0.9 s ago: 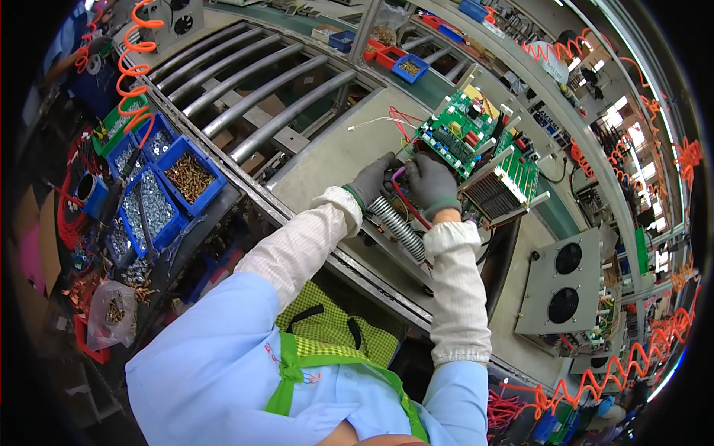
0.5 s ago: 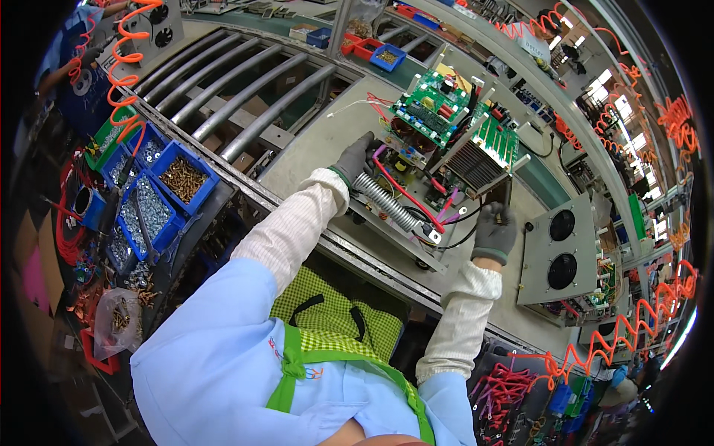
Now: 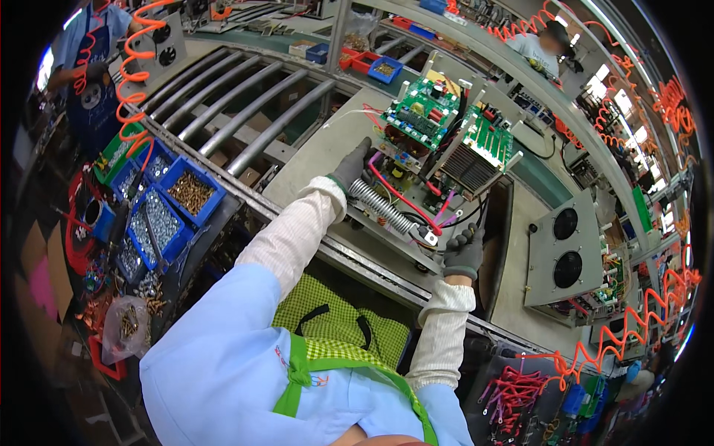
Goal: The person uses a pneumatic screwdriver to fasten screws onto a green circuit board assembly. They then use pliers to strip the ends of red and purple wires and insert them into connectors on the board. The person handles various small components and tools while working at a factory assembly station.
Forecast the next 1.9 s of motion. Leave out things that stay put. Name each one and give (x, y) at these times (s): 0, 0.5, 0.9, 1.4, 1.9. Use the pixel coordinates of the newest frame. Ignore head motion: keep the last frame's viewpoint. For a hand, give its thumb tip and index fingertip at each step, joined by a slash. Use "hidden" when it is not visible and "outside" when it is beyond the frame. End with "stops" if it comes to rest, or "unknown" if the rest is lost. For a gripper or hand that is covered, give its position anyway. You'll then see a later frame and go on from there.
left hand: (369, 142)/(378, 157) (370, 141)/(378, 159) (368, 139)/(374, 157) (408, 145)/(410, 153) (496, 190)/(464, 185)
right hand: (481, 228)/(473, 226) (469, 228)/(466, 225) (464, 226)/(465, 221) (452, 201)/(448, 201) (454, 199)/(453, 191)

